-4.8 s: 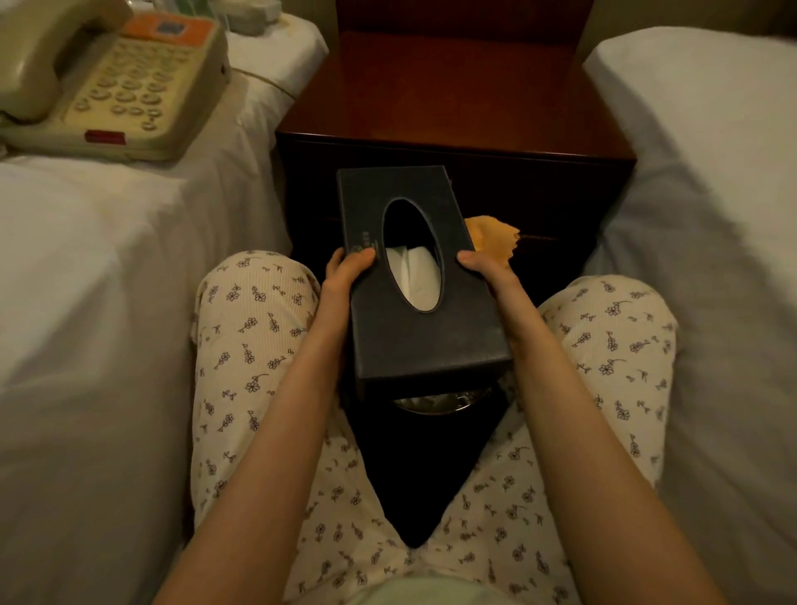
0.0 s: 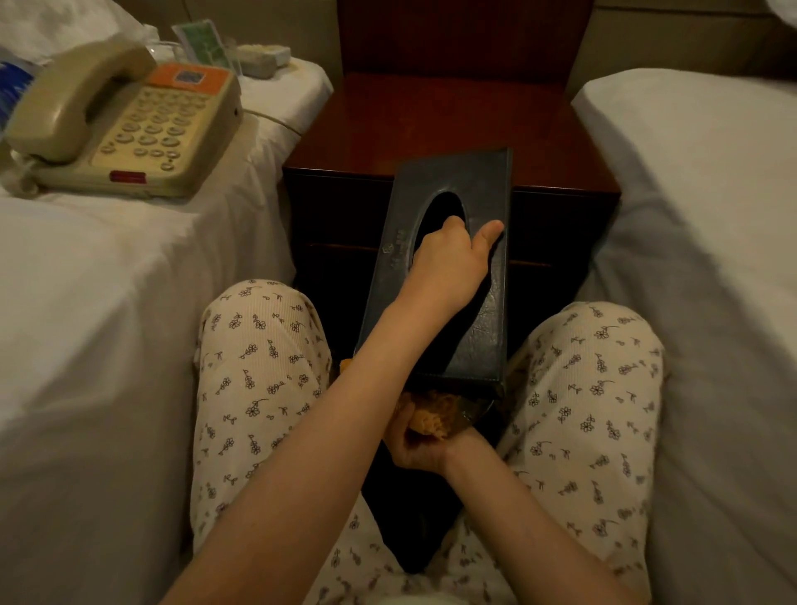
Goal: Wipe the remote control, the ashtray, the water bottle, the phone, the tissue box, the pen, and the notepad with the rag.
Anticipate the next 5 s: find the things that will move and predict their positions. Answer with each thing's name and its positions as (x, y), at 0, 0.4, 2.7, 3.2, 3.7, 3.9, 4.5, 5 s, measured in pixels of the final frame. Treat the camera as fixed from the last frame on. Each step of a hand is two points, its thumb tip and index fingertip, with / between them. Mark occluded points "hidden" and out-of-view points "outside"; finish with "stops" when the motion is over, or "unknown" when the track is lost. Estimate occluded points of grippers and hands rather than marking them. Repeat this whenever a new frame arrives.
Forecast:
black tissue box: (442, 268) (432, 277) (428, 302) (430, 315) (428, 323) (416, 307) (355, 234) (370, 245)
left hand: (496, 215)/(469, 246) (488, 225)/(460, 253) (474, 243)/(454, 275) (481, 253)/(463, 289) (489, 266)/(467, 301) (486, 250)/(457, 281) (380, 148)/(377, 133) (359, 165)/(358, 191)

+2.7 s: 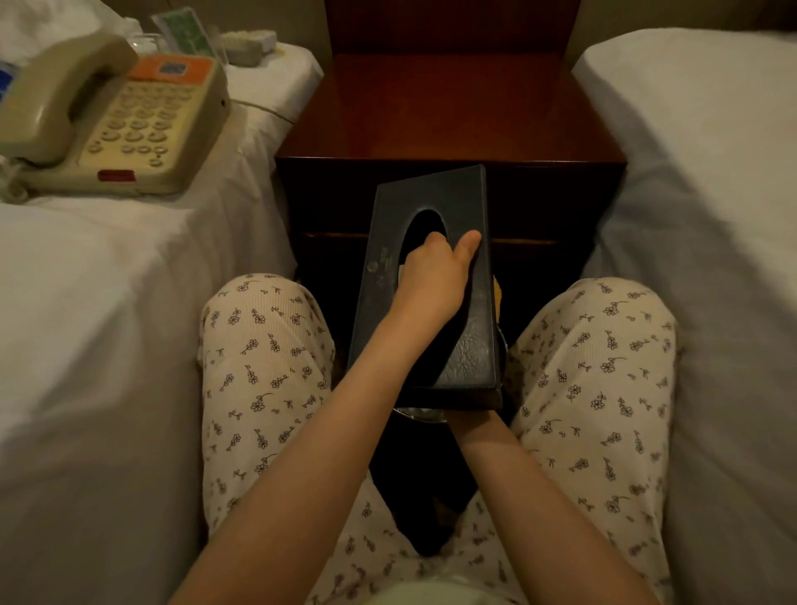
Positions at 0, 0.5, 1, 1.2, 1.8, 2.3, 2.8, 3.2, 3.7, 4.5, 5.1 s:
black tissue box: (430, 287) (433, 300) (434, 310) (422, 295) (365, 232) (382, 243) (278, 235) (86, 252) outside outside outside
orange rag: hidden hidden hidden hidden (450, 211) (436, 204) (259, 135) (98, 73) (13, 73) outside outside
left hand: (474, 223)/(455, 258) (482, 234)/(465, 272) (490, 247)/(469, 284) (487, 230)/(458, 264) (371, 130)/(367, 114) (350, 148)/(351, 176) (119, 182)/(77, 173) outside outside outside outside

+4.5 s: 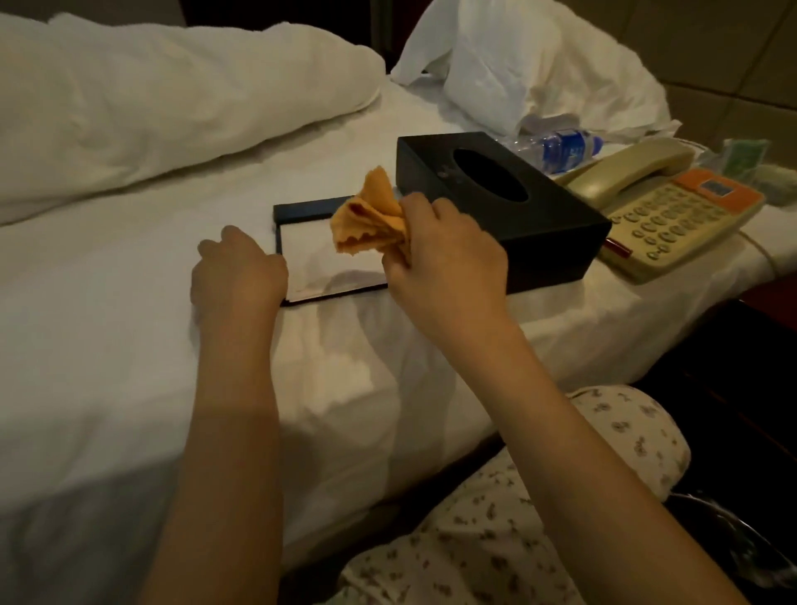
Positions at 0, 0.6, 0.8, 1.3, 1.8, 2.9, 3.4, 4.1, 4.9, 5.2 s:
orange rag: (371, 218) (435, 234) (511, 232) (795, 388) outside outside (783, 593) (779, 591) outside outside
black pen: (301, 226) (345, 185) (450, 197) (724, 363) hidden (757, 567) (750, 537) (719, 517) (741, 496) (780, 435)
left hand: (261, 260)/(235, 251) (331, 205)/(332, 192) (430, 207)/(440, 201) (727, 351)/(752, 361) (765, 510)/(757, 506) (770, 568)/outside (779, 528)/outside (746, 512)/(750, 508) (751, 471)/(776, 466) (792, 430)/outside
right hand: (386, 232)/(399, 195) (416, 218)/(418, 207) (485, 218)/(501, 209) (755, 368)/(748, 371) outside outside/(777, 552) (770, 545)/(727, 534) (737, 569)/(749, 577) (779, 557)/(763, 554) outside

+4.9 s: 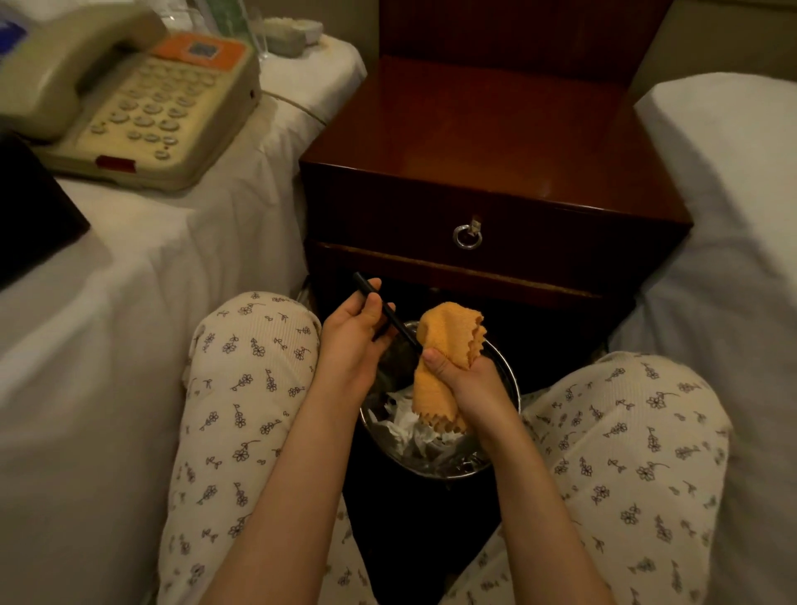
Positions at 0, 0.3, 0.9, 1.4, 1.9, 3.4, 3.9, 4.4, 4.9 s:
orange rag: (447, 362) (432, 323) outside outside outside hidden (469, 313) (419, 336) (443, 324)
black pen: (391, 317) (366, 261) outside outside hidden outside outside hidden hidden
notepad in black holder: outside outside outside outside outside (262, 224) (384, 331) (419, 397) (413, 386)
left hand: (380, 296)/(387, 281) (361, 254)/(376, 241) outside outside outside (173, 206)/(185, 181) (351, 320)/(347, 286) (411, 373)/(416, 347) (394, 364)/(399, 341)
right hand: (423, 342)/(422, 344) (407, 297)/(407, 301) outside outside outside unknown

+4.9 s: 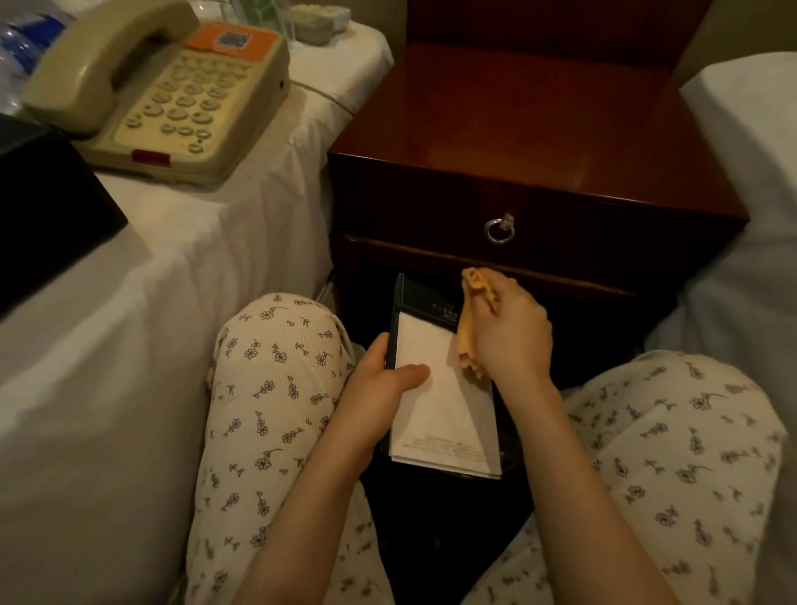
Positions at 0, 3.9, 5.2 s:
orange rag: (473, 322) (520, 367) (468, 321)
notepad in black holder: (441, 384) (449, 327) (411, 318)
left hand: (424, 363)/(429, 340) (381, 299)/(406, 312) (381, 313)/(370, 313)
right hand: (478, 283)/(471, 265) (487, 345)/(487, 322) (477, 344)/(463, 303)

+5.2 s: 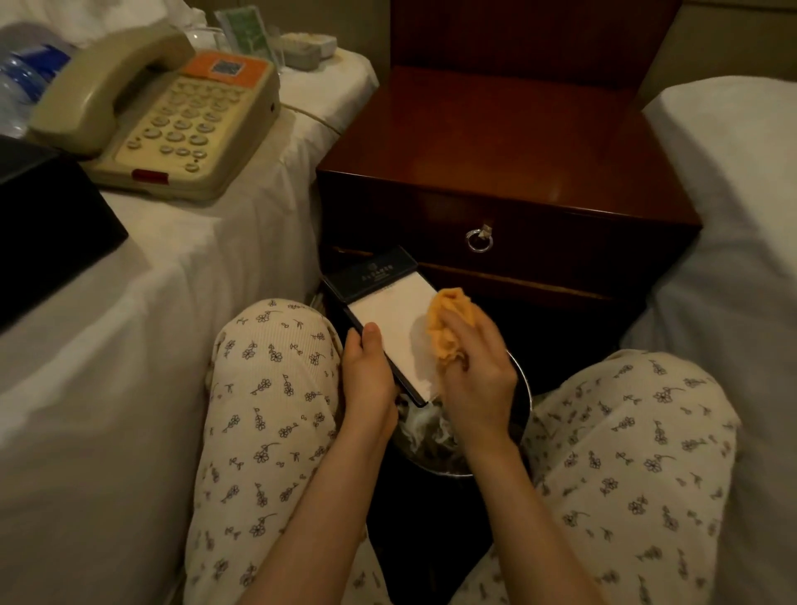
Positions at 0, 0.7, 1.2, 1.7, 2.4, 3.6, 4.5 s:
orange rag: (451, 324) (456, 388) (326, 337) outside outside outside (263, 177)
notepad in black holder: (398, 324) (412, 289) (145, 223) outside outside outside outside
left hand: (369, 320)/(359, 320) (337, 267)/(366, 284) (47, 210)/(96, 227) outside outside outside (256, 116)/(238, 103)
right hand: (460, 346)/(446, 307) (432, 319)/(422, 322) (264, 182)/(243, 177) outside outside outside (267, 121)/(236, 90)

